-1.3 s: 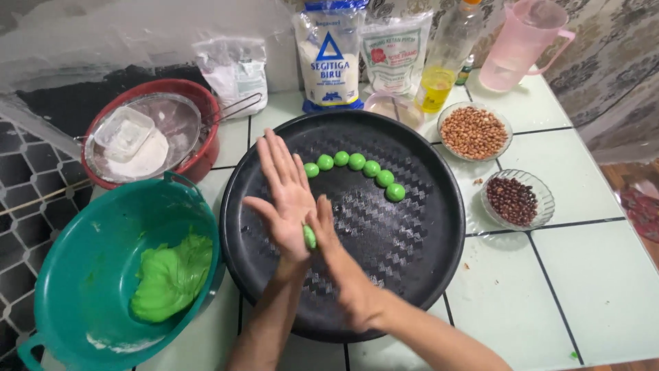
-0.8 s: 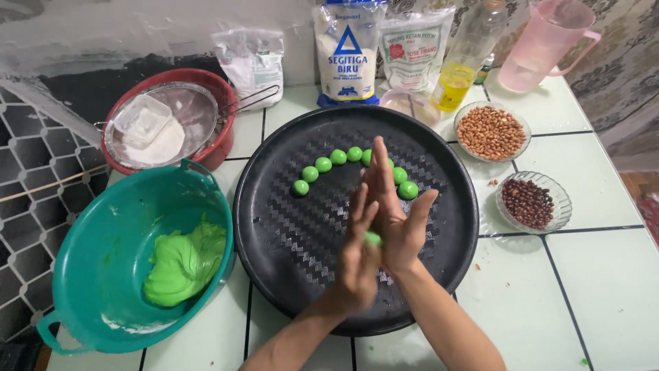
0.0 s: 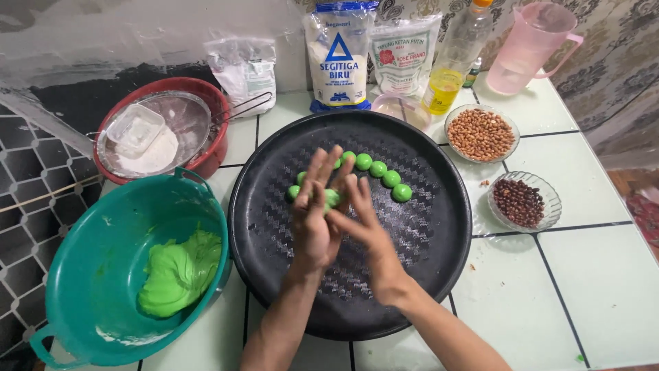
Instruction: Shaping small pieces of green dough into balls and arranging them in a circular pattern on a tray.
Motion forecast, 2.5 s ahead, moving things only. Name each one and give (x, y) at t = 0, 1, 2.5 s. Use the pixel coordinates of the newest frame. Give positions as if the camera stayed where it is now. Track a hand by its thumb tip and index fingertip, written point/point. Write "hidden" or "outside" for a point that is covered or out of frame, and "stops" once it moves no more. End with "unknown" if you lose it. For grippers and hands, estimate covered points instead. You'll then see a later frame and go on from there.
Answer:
small green dough ball: (331, 198) (366, 226) (358, 224)
left hand: (316, 183)/(318, 153) (357, 219)/(354, 182) (325, 264)/(352, 188)
right hand: (366, 248)/(326, 208) (374, 185)/(358, 151) (366, 207)/(384, 127)

